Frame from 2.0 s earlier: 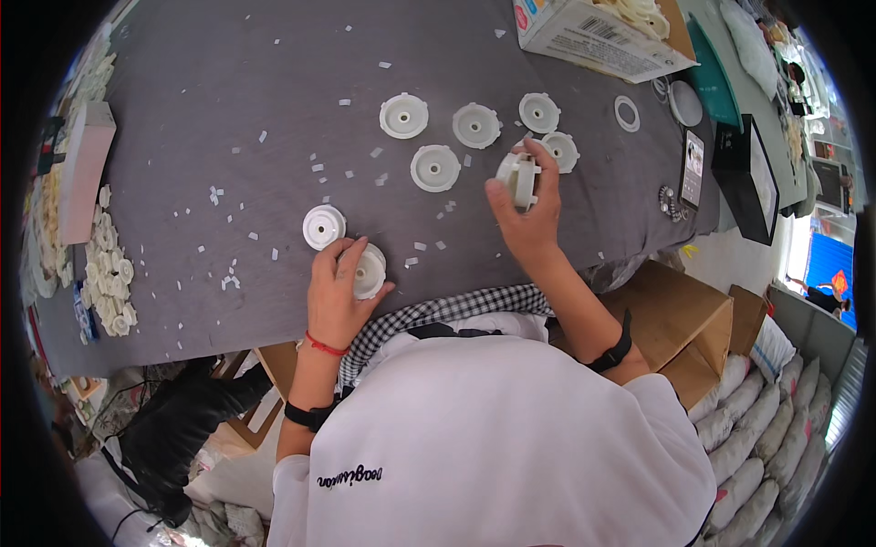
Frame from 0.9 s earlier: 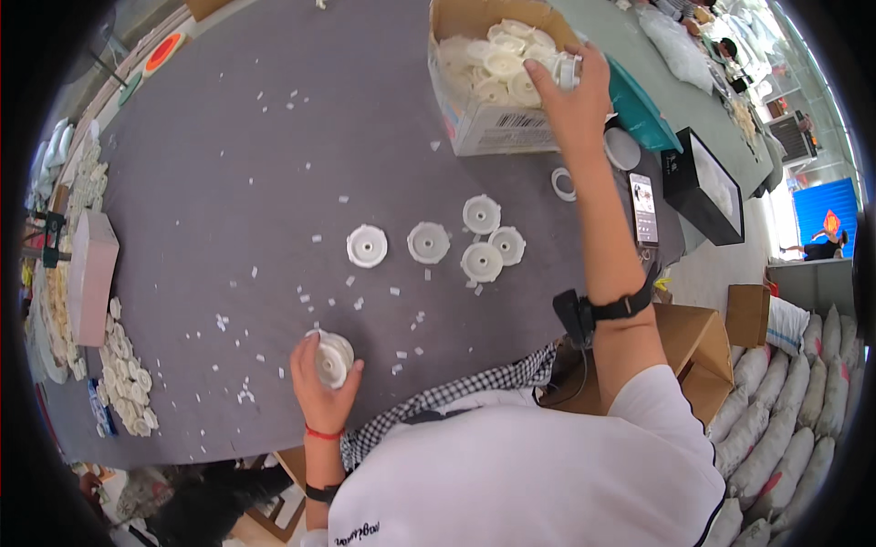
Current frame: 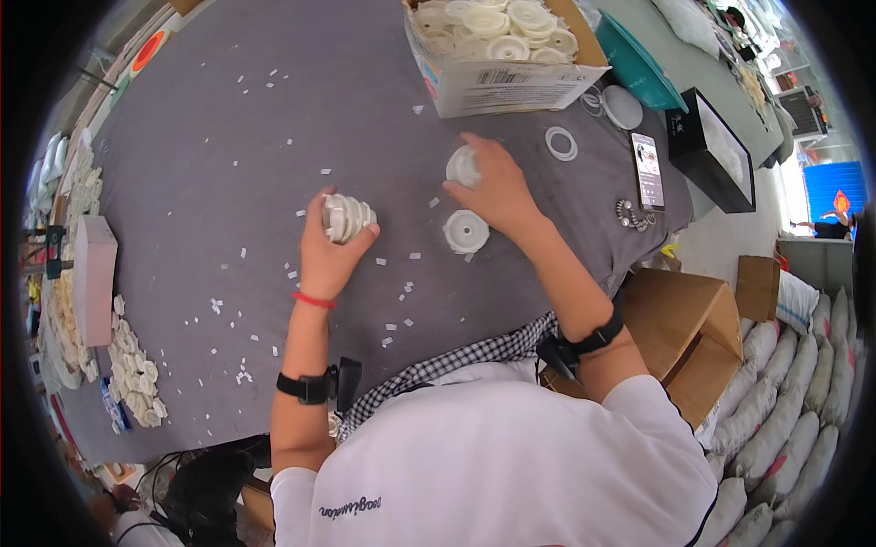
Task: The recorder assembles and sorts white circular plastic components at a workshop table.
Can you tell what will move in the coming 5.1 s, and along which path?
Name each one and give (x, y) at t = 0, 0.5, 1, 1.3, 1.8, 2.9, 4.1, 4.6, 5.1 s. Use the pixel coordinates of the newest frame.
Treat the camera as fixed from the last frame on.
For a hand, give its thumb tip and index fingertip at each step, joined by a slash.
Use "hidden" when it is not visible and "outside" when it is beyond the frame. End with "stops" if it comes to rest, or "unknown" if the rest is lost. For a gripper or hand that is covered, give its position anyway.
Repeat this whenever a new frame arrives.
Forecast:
white plastic cap: (335, 219) (286, 309) (318, 388) (327, 468) hidden hidden hidden hidden hidden
white plastic cap: (349, 217) (306, 288) (305, 357) (303, 448) hidden hidden hidden hidden hidden
white plastic cap: (364, 217) (324, 282) hidden hidden hidden hidden hidden hidden hidden
white plastic cap: (465, 167) (395, 282) hidden hidden hidden hidden hidden hidden hidden
white plastic cap: (458, 171) (367, 292) (294, 320) (304, 328) (304, 328) (372, 273) (435, 249) (389, 331) (369, 350)
white plastic cap: (465, 231) (465, 231) (465, 231) (465, 231) (465, 231) (465, 231) (450, 252) hidden hidden
translucent white plastic cap: (493, 209) (493, 209) (493, 209) (493, 209) (501, 201) (450, 225) (450, 249) (427, 308) (438, 307)
left hand: (367, 228)/(335, 187) (317, 299)/(283, 262) (271, 339)/(295, 316) (263, 436)/(272, 409) (285, 470)/(283, 469) (390, 276)/(360, 245) (459, 266)/(440, 225) (354, 315)/(405, 299) (331, 342)/(383, 312)
right hand: (453, 187)/(466, 140) (373, 280)/(366, 263) (326, 413)/(277, 381) (316, 442)/(258, 397) (487, 201)/(512, 163) (497, 229)/(507, 208) (475, 266)/(485, 229) (434, 325)/(415, 287) (466, 282)/(421, 297)

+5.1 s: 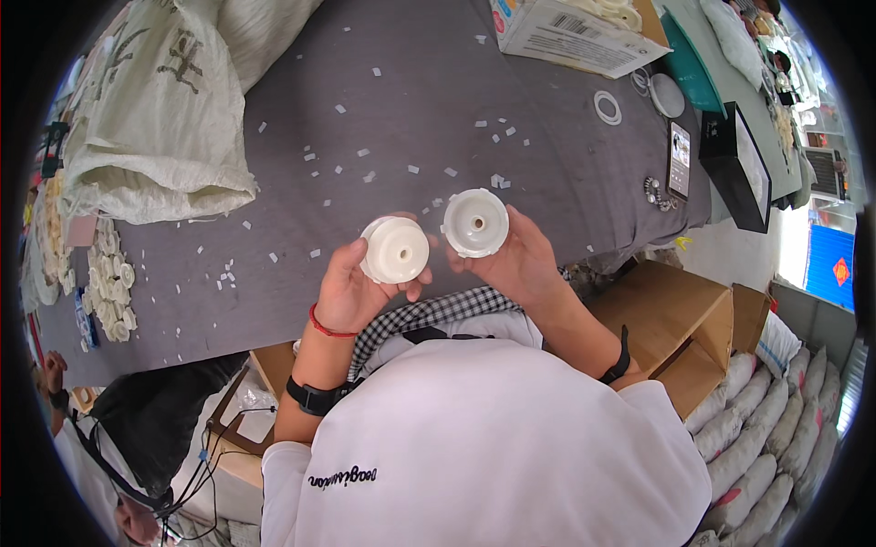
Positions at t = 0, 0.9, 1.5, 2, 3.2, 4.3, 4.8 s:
white plastic cap: (396, 250) (289, 307) (398, 492) (299, 320) hidden hidden hidden
translucent white plastic cap: (476, 223) (451, 224) (361, 242) (421, 245) hidden hidden hidden
left hand: (349, 238)/(413, 219) (269, 308)/(293, 279) (369, 509)/(382, 497) (239, 316)/(318, 278) (235, 340)/(211, 346) (259, 175)/(243, 162) (326, 219)/(319, 177)
right hand: (512, 202)/(460, 208) (444, 221)/(430, 208) (346, 241)/(339, 231) (416, 221)/(398, 225) (379, 245)/(381, 191) (330, 124)/(344, 85) (347, 227)/(340, 183)

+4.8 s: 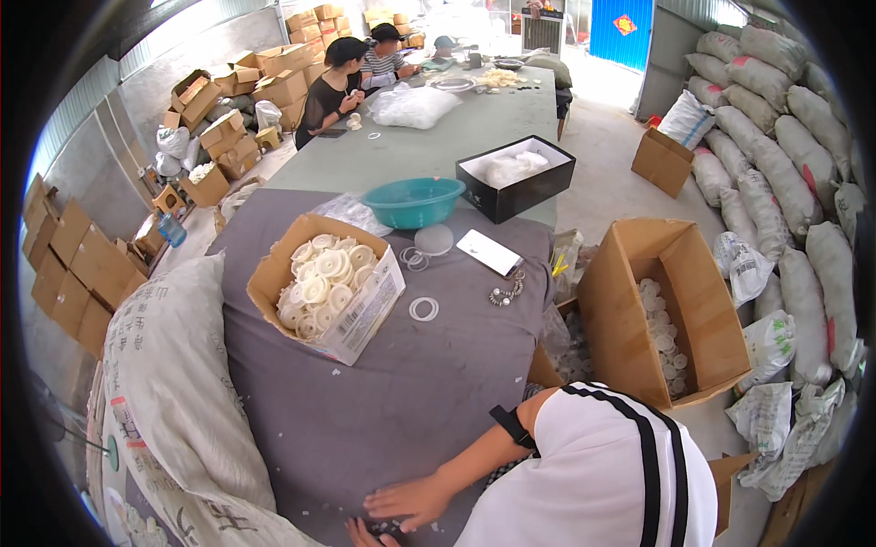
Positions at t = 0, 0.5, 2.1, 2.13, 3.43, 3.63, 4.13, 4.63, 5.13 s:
large white woven sack: (178, 403) (178, 403) (178, 403) (178, 403) (178, 403) (178, 403) (178, 403) (209, 497) (195, 474)
left hand: (386, 533)/(361, 518) (433, 492)/(394, 484) (415, 509)/(408, 516) (414, 508)/(408, 516) outside outside outside outside outside
right hand: (405, 524)/(375, 509) (401, 464)/(387, 447) (412, 462)/(406, 459) (412, 462)/(406, 458) (415, 472)/(398, 464) (448, 541)/(410, 536) (418, 529)/(391, 520) (379, 507)/(363, 494) (384, 515)/(372, 511)

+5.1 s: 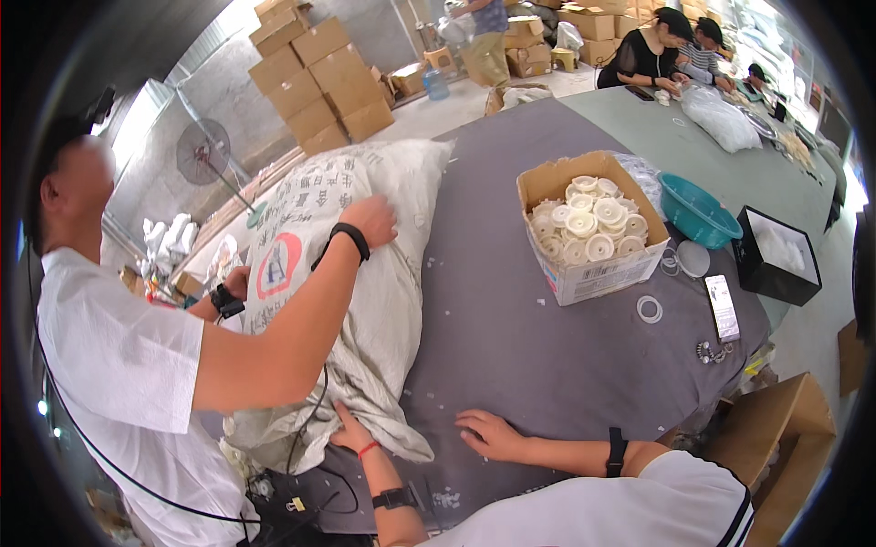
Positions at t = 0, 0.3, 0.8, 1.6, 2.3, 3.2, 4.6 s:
large white woven sack: (349, 287) (340, 289) (349, 260) (353, 285) (357, 260) stops
left hand: (339, 400)/(328, 412) (344, 400)/(333, 409) (333, 424)/(329, 416) (394, 416)/(361, 406) (406, 361)/(361, 368) (364, 398)/(351, 395) (438, 346)/(415, 326)
right hand: (465, 434)/(459, 423) (464, 436)/(458, 426) (463, 438)/(457, 428) (467, 433)/(459, 425) (468, 435)/(460, 425) (483, 387)/(485, 361) (480, 396)/(485, 366)

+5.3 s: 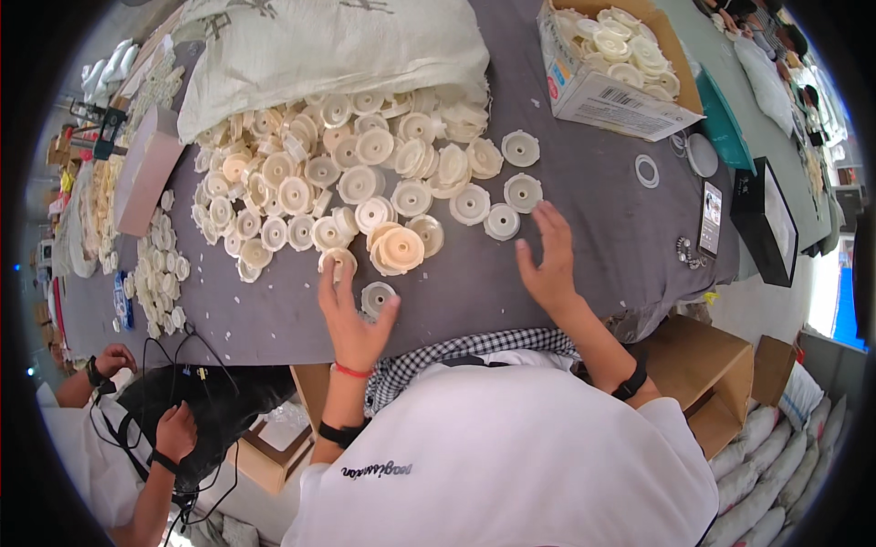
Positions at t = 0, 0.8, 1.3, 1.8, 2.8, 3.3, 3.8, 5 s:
peach plastic cap: (337, 264) (337, 264) (337, 264) (338, 265) hidden hidden (393, 286) (418, 302)
peach plastic cap: (391, 246) (391, 246) (418, 263) (427, 274) (425, 274) (425, 278) (419, 282) (449, 293)
peach plastic cap: (398, 249) (465, 261) (519, 266) (508, 288) (508, 288) (507, 281) (526, 269) (470, 290)
peach plastic cap: hidden hidden (495, 232) (484, 234) (495, 228) (522, 280) (536, 270) (487, 292)
left hand: (393, 297)/(353, 262) (416, 295)/(401, 272) (422, 287)/(410, 264) (364, 266)/(322, 244) (434, 301)/(415, 246) (434, 299)/(424, 252) (416, 295)/(405, 248) (464, 324)/(446, 254)
right hand: (514, 244)/(531, 208) (462, 266)/(472, 237) (518, 256)/(518, 251) (485, 246)/(484, 213) (495, 253)/(497, 227) (517, 299)/(546, 249) (509, 286)/(522, 243) (464, 318)/(469, 259)

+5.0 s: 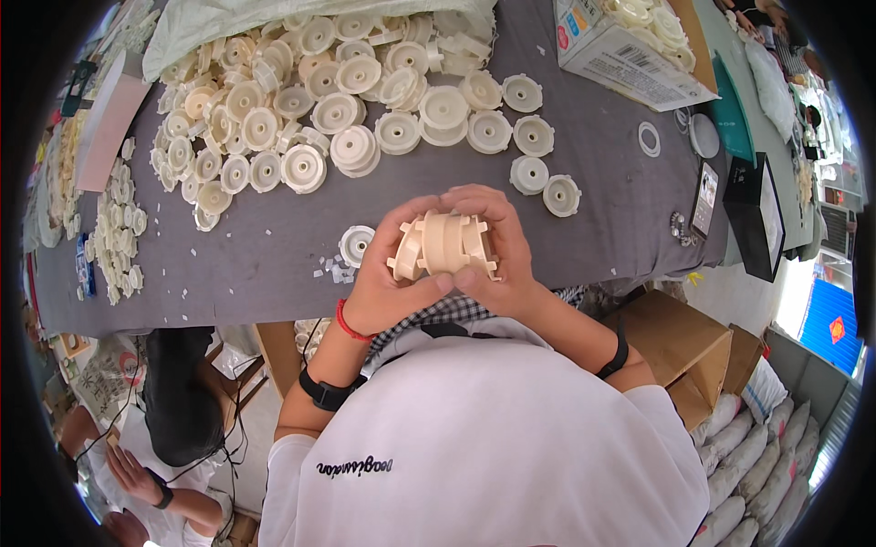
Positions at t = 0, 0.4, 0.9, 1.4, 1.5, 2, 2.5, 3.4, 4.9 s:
peach plastic cap: (411, 249) (393, 244) (279, 355) hidden hidden hidden hidden hidden hidden
peach plastic cap: (434, 243) (409, 244) (292, 361) hidden hidden hidden hidden hidden hidden
peach plastic cap: (456, 242) (427, 246) (302, 367) hidden hidden hidden hidden hidden hidden
peach plastic cap: (476, 245) (442, 253) (310, 371) hidden hidden hidden hidden hidden hidden
translucent white plastic cap: (453, 220) (453, 220) (453, 220) (446, 230) (451, 233) (473, 219) (507, 222) (494, 181) (555, 211)
bright white plastic cap: (359, 246) (359, 246) (359, 246) (359, 246) (364, 248) (406, 237) (465, 198) (419, 190) (437, 237)
small white plastic cap: (528, 174) (528, 174) (528, 174) (528, 174) (528, 174) (528, 174) (528, 174) (493, 183) (550, 206)
translucent white plastic cap: (561, 196) (561, 196) (561, 196) (561, 196) (561, 196) (561, 196) (561, 196) (495, 182) (559, 216)
translucent white plastic cap: (532, 135) (532, 135) (532, 135) (532, 135) (532, 135) (532, 135) (532, 135) (493, 178) (559, 211)
left hand: (450, 281)/(432, 198) (438, 273)/(418, 199) (288, 371)/(285, 335) (361, 280)/(341, 255) (379, 257)/(354, 223) (363, 227)/(413, 204) (463, 249)/(447, 194) (448, 234)/(449, 216) (435, 219)/(427, 184)
right hand: (451, 273)/(461, 205) (421, 314)/(441, 194) (459, 228)/(472, 165) (440, 250)/(451, 188) (445, 251)/(455, 192) (499, 193)/(459, 187) (493, 239)/(517, 188) (482, 196)/(499, 153) (594, 197)/(551, 178)

